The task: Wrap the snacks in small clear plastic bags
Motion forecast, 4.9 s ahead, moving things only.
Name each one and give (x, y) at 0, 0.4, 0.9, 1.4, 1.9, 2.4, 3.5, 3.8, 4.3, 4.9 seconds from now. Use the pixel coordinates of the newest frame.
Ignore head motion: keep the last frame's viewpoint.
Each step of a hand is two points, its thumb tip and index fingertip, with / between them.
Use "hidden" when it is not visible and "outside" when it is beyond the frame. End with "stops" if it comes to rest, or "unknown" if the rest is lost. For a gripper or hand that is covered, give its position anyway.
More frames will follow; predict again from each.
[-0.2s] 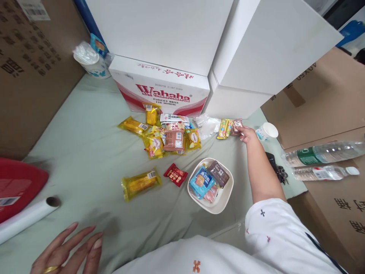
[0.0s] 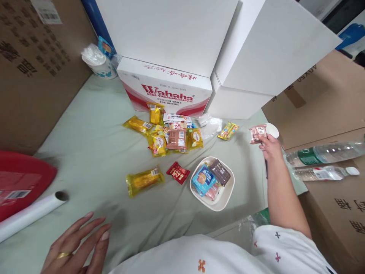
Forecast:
pinkish-brown snack packet: (258, 134) (222, 194) (222, 193) (223, 195) (246, 132) stops
yellow multicolored snack packet: (228, 131) (228, 131) (228, 131) (224, 131) (236, 157) (216, 177) (249, 123) stops
blue snack packet: (204, 180) (204, 180) (205, 176) (204, 178) (238, 122) stops
small red snack packet: (178, 173) (178, 173) (178, 173) (178, 173) (178, 173) (178, 173) (178, 173) (178, 174) (185, 161) (185, 161)
small clear plastic bag: hidden hidden hidden hidden hidden hidden hidden hidden (191, 184) (162, 204)
right hand: (256, 136)/(258, 135) (232, 191)/(223, 192) (236, 159)/(232, 162) (220, 129)/(227, 128) (234, 158)/(236, 149) (232, 170)/(229, 162) (258, 139)/(254, 140) (190, 191)/(189, 179) (193, 184)/(195, 176) (165, 205)/(168, 201)

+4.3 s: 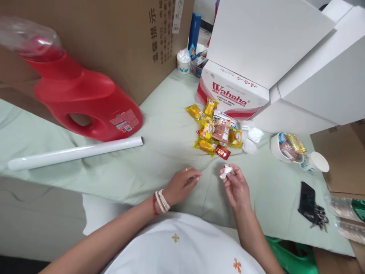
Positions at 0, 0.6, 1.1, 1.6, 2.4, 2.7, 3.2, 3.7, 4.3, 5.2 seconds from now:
small clear plastic bag: (226, 171) (199, 175) (202, 175) (203, 170) (207, 170) (211, 178) (216, 179) (207, 179) (223, 181) (205, 177)
left hand: (199, 175)/(203, 174) (190, 182)/(194, 181) (190, 181)/(193, 185) (194, 163)/(192, 168) (193, 163)/(190, 165) (191, 163)/(189, 165) (199, 170)/(201, 165) (179, 165)/(179, 164) (219, 171)/(209, 174) (187, 172)/(185, 165)
right hand: (229, 172)/(230, 167) (202, 177)/(203, 176) (212, 172)/(211, 171) (220, 171)/(220, 168) (216, 171)/(216, 171) (231, 181)/(231, 183) (214, 178)/(212, 176) (233, 181)/(234, 184) (245, 195)/(244, 199) (227, 169)/(226, 172)

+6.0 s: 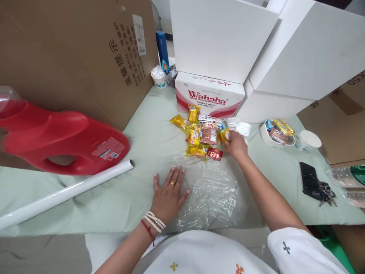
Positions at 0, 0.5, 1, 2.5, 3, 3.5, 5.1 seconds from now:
small yellow cake packet: (225, 136) (198, 181) (204, 183) (199, 183) (207, 179) (211, 174) (274, 124)
small clear plastic bag: (206, 193) (201, 195) (204, 185) (199, 183) (207, 179) (211, 174) (274, 124)
left hand: (188, 190)/(187, 172) (177, 195)/(182, 177) (179, 208)/(183, 209) (184, 184)/(179, 179) (202, 181)/(204, 181) (204, 181)/(201, 179) (159, 205)/(162, 199)
right hand: (227, 140)/(231, 132) (209, 188)/(198, 178) (233, 208)/(225, 207) (213, 192)/(198, 191) (217, 182)/(212, 174) (211, 181)/(207, 181) (274, 125)/(277, 123)

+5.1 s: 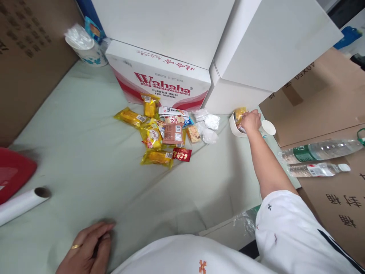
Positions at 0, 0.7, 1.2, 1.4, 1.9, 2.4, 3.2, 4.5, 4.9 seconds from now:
small clear plastic bag: (210, 136) (208, 137) (198, 173) (180, 188) (170, 190) (167, 191) (147, 200) (146, 203) (147, 206)
left hand: (107, 239)/(113, 227) (108, 238)/(114, 229) (167, 209)/(166, 202) (180, 191)/(175, 191) (165, 209)/(155, 194) (130, 185)/(132, 192) (97, 194)/(112, 192) (158, 219)/(153, 193) (137, 227)/(131, 201)
right hand: (240, 116)/(243, 113) (212, 137)/(214, 136) (202, 176)/(205, 173) (187, 188)/(190, 186) (182, 189)/(187, 187) (188, 187)/(193, 183) (172, 185)/(174, 186) (177, 188)/(179, 185) (183, 156)/(181, 151)

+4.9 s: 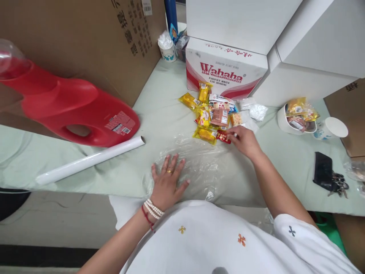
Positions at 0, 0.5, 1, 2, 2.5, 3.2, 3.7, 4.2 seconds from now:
long yellow cake packet: (205, 135) (222, 133) (221, 161) (190, 168) (190, 168) (187, 166) (188, 167) (199, 163)
small clear plastic bag: (194, 167) (192, 169) (190, 170) (188, 162) (187, 158) (194, 166) (194, 166) (201, 163)
left hand: (187, 178)/(184, 160) (186, 175)/(177, 157) (175, 180)/(172, 162) (160, 165)/(162, 168) (162, 161)/(166, 154) (167, 165)/(172, 164) (174, 168)/(170, 171) (192, 167)/(194, 160)
right hand: (226, 136)/(224, 132) (220, 144)/(221, 130) (225, 168)/(221, 156) (218, 171)/(216, 172) (195, 147)/(194, 134) (198, 177)/(182, 173) (197, 176)/(182, 176) (211, 162)/(212, 154)

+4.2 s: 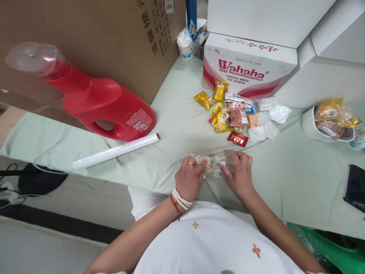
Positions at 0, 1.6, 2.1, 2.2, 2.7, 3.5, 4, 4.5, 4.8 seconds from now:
long yellow cake packet: (210, 164) (330, 113) (338, 113) stops
small clear plastic bag: (212, 164) (330, 113) (338, 113) stops
small clear plastic bag: (258, 134) (258, 134) (258, 134) (254, 133) (233, 164) (224, 162) (224, 176) (217, 161) (215, 158)
left hand: (203, 168)/(205, 161) (186, 177)/(186, 171) (186, 175)/(188, 173) (186, 176)/(188, 174) (232, 174)/(227, 169) (209, 163)/(205, 165) (224, 185)/(220, 177) (197, 158)/(198, 161) (202, 157)/(202, 157)
right hand: (223, 165)/(224, 156) (346, 110)/(355, 108) (278, 128)/(275, 124) (258, 137)/(255, 132) (237, 168)/(233, 166) (234, 165)/(234, 168) (234, 173)/(228, 172) (237, 160)/(234, 158) (226, 158)/(225, 154)

